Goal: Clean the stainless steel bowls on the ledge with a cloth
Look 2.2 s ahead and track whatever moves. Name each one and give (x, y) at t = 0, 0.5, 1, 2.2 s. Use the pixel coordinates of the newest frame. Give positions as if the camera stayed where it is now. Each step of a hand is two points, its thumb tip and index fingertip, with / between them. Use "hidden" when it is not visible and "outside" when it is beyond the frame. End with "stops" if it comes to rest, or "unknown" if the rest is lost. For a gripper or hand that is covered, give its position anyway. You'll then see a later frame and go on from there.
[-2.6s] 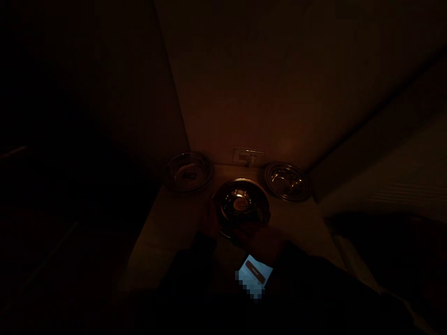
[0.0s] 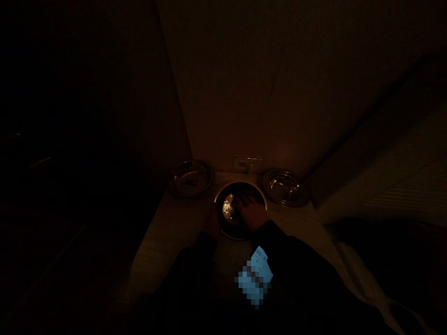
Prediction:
stainless steel bowl: (240, 210) (240, 211) (244, 209) (240, 197)
dark cleaning cloth: (242, 205) (230, 211) (241, 200) (233, 217)
left hand: (216, 202)/(223, 204) (218, 208)/(221, 204) (215, 200)/(225, 201) (209, 189)/(217, 185)
right hand: (238, 211)/(234, 202) (232, 218)/(219, 211) (238, 206)/(230, 203) (240, 217)/(229, 217)

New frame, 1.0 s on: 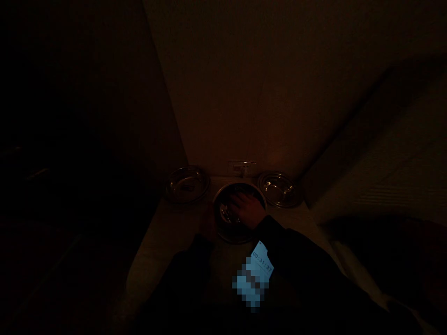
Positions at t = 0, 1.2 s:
stainless steel bowl: (240, 212) (234, 200)
dark cleaning cloth: (236, 203) (229, 221)
left hand: (211, 205)/(221, 205) (205, 194)/(212, 189)
right hand: (233, 209)/(225, 206) (235, 220)/(225, 221)

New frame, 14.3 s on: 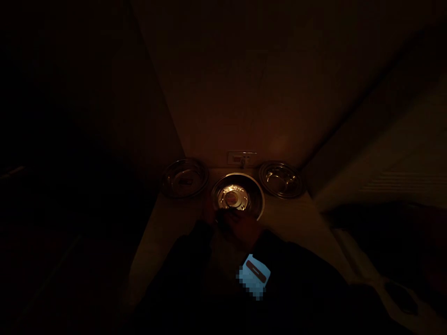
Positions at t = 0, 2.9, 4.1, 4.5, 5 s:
right hand: (225, 232)/(220, 215) (234, 234)/(226, 220) (229, 236)/(224, 220) (230, 238)/(225, 222) (227, 237)/(220, 220)

